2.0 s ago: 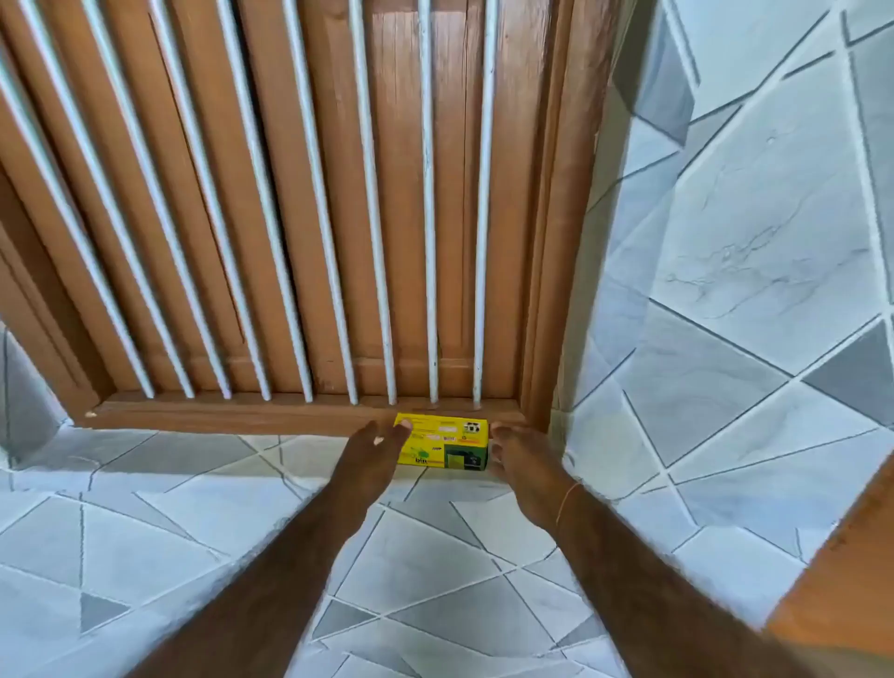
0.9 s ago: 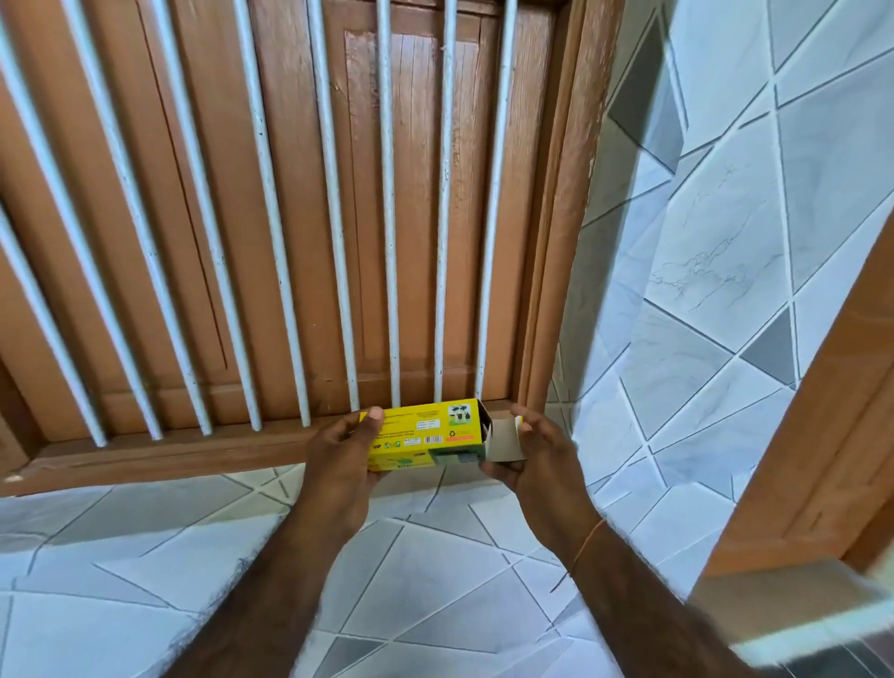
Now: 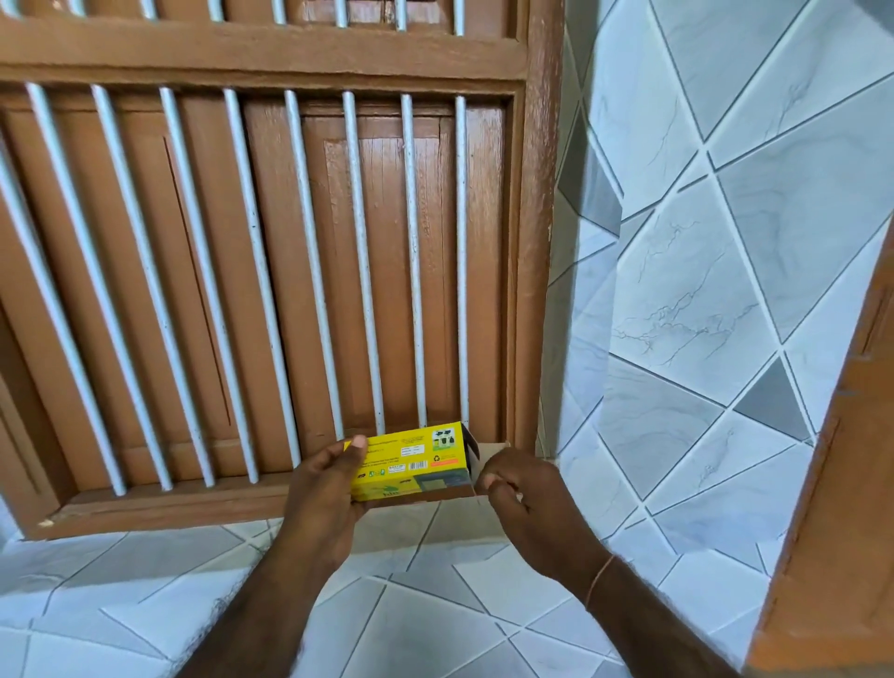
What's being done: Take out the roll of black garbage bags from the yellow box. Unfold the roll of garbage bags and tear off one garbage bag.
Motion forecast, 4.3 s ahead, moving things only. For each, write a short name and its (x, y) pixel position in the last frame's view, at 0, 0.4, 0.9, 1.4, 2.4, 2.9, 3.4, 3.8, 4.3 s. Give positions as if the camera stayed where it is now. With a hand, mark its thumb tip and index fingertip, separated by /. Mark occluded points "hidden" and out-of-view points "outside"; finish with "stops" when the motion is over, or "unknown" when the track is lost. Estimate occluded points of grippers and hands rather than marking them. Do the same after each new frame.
yellow cardboard box: (411, 463) (417, 463) (413, 451) (374, 504) (303, 515) stops
roll of black garbage bags: hidden hidden (483, 512) (508, 502) (436, 513) (440, 502) (440, 483) (443, 485) (449, 481)
left hand: (365, 438)/(373, 439) (380, 430)/(385, 435) (403, 399)/(396, 391) (342, 477)/(339, 493) (441, 502)/(456, 495) (436, 492)/(436, 473) (446, 509)/(443, 465) (434, 509)/(441, 465) (434, 509)/(431, 495)
right hand: (489, 476)/(477, 497) (498, 452)/(477, 447) (482, 489)/(462, 484) (526, 495)/(521, 496) (448, 492)/(433, 482) (445, 487)/(431, 475) (436, 489)/(432, 468) (426, 507)/(430, 466) (421, 503)/(435, 465)

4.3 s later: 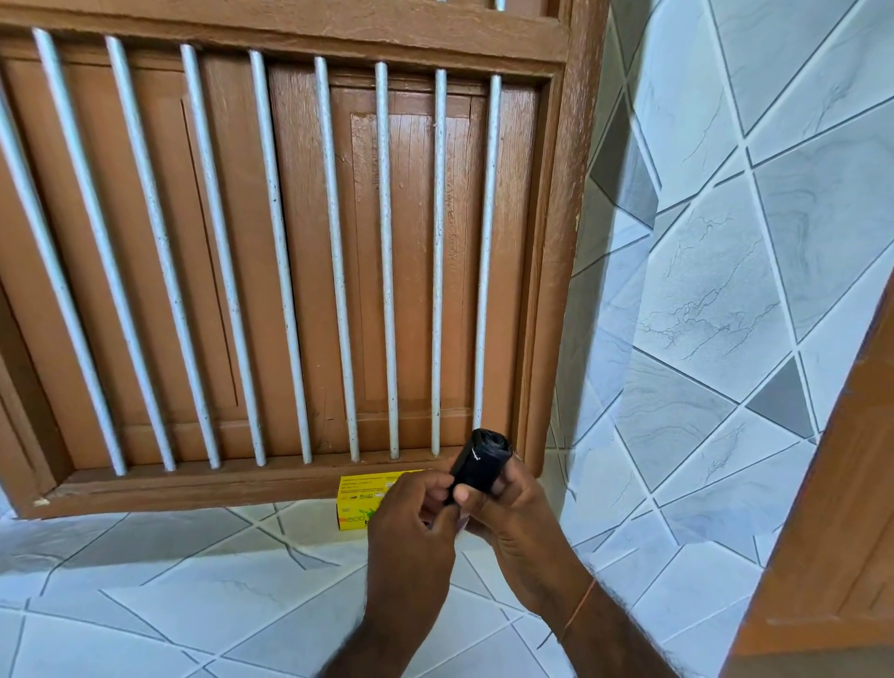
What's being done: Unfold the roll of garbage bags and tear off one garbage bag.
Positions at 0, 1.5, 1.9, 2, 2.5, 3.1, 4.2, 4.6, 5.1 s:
roll of black garbage bags: (476, 468) (468, 606) (479, 622) (488, 622) (515, 563) (657, 640) (568, 646) (590, 661) (565, 625)
single black garbage bag: hidden (405, 518) (343, 519) (322, 519) (268, 627) (509, 661) outside outside outside
left hand: (460, 496)/(459, 482) (358, 418)/(367, 422) (226, 387)/(237, 380) unknown
right hand: (449, 490)/(459, 452) (447, 546)/(468, 558) (445, 587)/(434, 583) (456, 587)/(444, 581) (499, 533)/(468, 506) (617, 599)/(586, 585) (530, 613)/(492, 561) (519, 602)/(516, 561) (519, 539)/(524, 519)

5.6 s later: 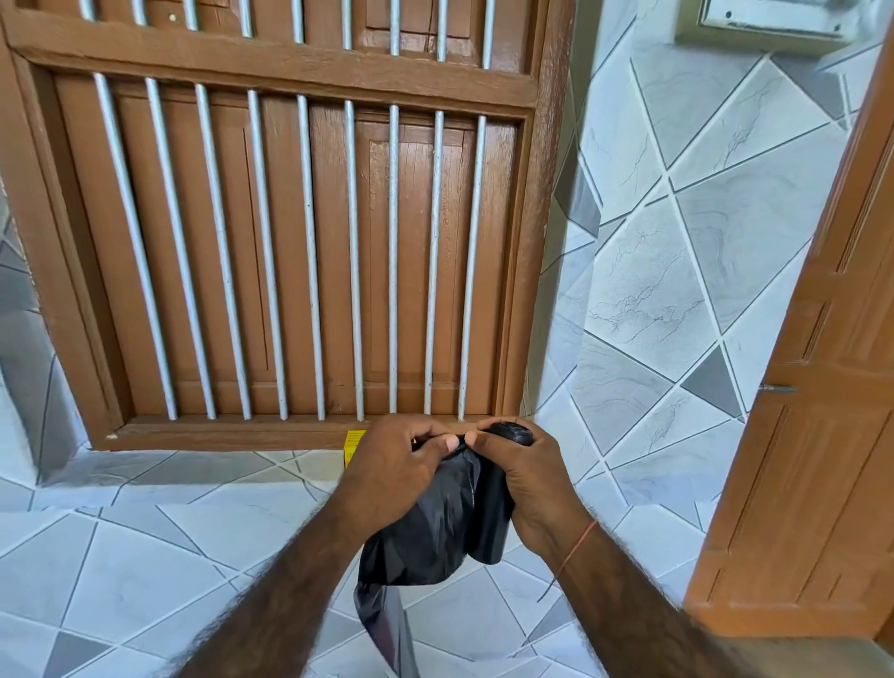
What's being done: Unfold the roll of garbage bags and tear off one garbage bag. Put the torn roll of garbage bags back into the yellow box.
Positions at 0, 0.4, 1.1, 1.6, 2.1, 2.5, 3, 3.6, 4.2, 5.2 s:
yellow cardboard box: (355, 446) (355, 446) (355, 446) (355, 446) (355, 446) (411, 423) (406, 411) (351, 465) (420, 452) (426, 458)
roll of black garbage bags: (493, 495) (494, 489) (534, 464) (536, 485) (475, 479) (480, 449) (461, 407) (425, 477) (462, 447) (458, 452)
single black garbage bag: (419, 538) (431, 551) (441, 524) (391, 544) (393, 551) (409, 524) (400, 519) (381, 548) (424, 526) (422, 528)
left hand: (453, 433)/(463, 442) (454, 430)/(464, 446) (457, 463)/(427, 467) (354, 493)/(302, 514) (329, 513)/(358, 499) (386, 462)/(389, 419) (396, 457)/(382, 425) (365, 497)/(353, 448) (431, 484)/(410, 433) (430, 486)/(408, 431)
right hand: (465, 438)/(474, 426) (469, 432)/(479, 423) (522, 401)/(533, 403) (546, 418)/(547, 433) (484, 462)/(499, 435) (495, 423)/(495, 430) (467, 399)/(475, 399) (432, 470)/(439, 469) (467, 423)/(456, 409) (487, 437)/(475, 435)

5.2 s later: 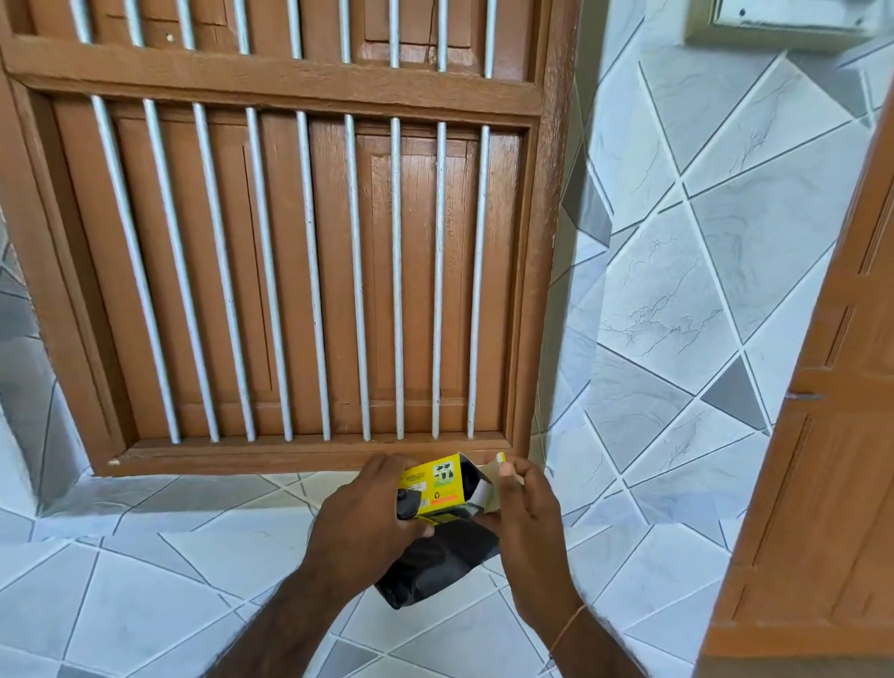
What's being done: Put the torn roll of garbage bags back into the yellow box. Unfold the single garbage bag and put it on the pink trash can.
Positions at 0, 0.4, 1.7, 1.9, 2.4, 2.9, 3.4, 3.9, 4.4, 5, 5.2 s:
yellow cardboard box: (436, 489) (446, 494) (476, 462) (467, 471) (446, 475) stops
single black garbage bag: (433, 562) (435, 573) (411, 543) (356, 550) (324, 604) (338, 597) (531, 606) outside outside hidden hidden
left hand: (440, 516)/(415, 457) (451, 520)/(425, 457) (404, 485)/(379, 449) (304, 481)/(299, 490) (266, 500)/(270, 519) (282, 419)/(292, 437) (516, 668)/(478, 599) outside outside outside outside
right hand: (500, 464)/(487, 460) (492, 474)/(479, 462) (512, 449)/(517, 449) (495, 451)/(501, 451) (475, 454)/(496, 455) outside outside outside outside outside outside

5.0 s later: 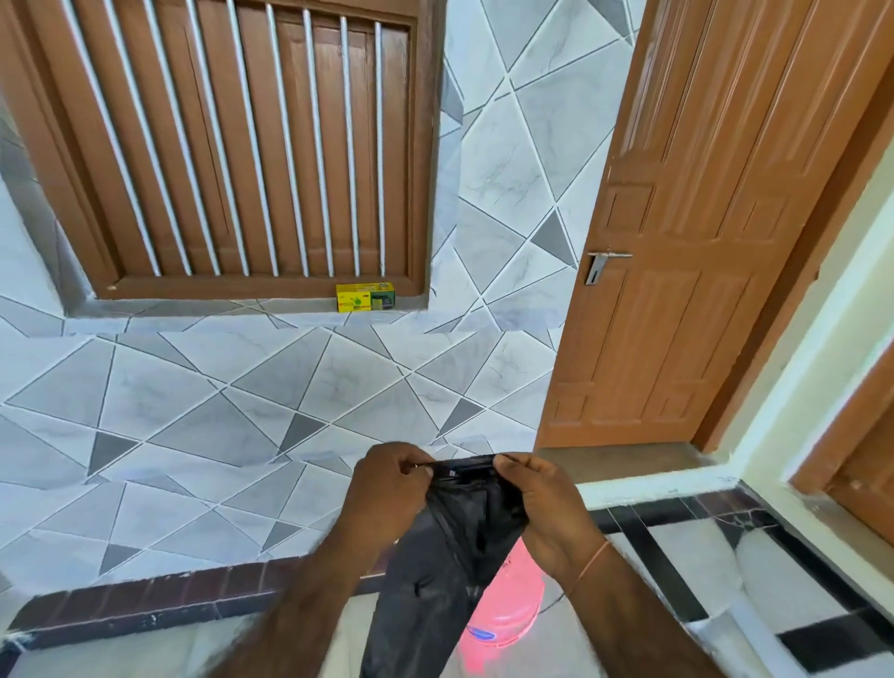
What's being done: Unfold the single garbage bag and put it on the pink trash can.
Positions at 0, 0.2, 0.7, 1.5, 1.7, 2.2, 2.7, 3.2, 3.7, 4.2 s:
single black garbage bag: (444, 559) (475, 561) (531, 537) (504, 532) (526, 552) (511, 533) (526, 549) (522, 549) (532, 537) (527, 553)
left hand: (421, 465)/(437, 471) (419, 475)/(434, 470) (490, 463)/(521, 462) (414, 470)/(442, 465) (478, 464)/(471, 465) (449, 487)/(464, 473) (504, 525)/(531, 484) (461, 504)/(489, 453) (471, 511)/(474, 495) (497, 487)/(525, 440)
right hand: (489, 461)/(485, 466) (527, 455)/(526, 454) (564, 434)/(577, 442) (553, 483)/(571, 506) (534, 489)/(554, 514) (565, 533)/(582, 558) (534, 511)/(522, 489) (541, 492)/(550, 529) (566, 519)/(562, 525) (501, 488)/(484, 484)

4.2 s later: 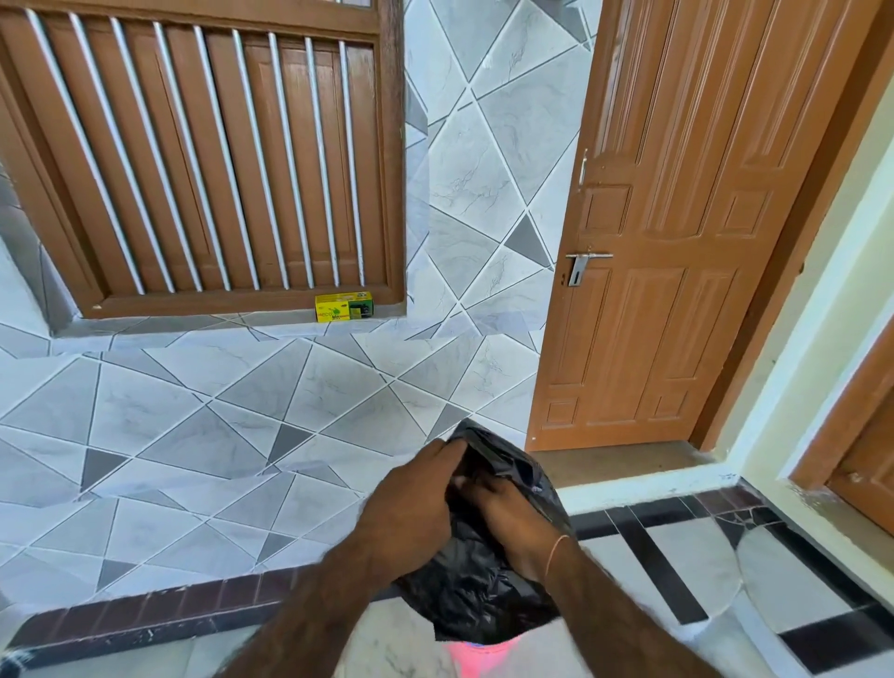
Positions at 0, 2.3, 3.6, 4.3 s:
single black garbage bag: (475, 552) (471, 561) (506, 615) (573, 553)
left hand: (442, 488)/(472, 440) (407, 501)/(409, 464) (391, 555)/(396, 525) (462, 535)/(468, 495)
right hand: (453, 489)/(438, 485) (513, 589)/(528, 553) unknown

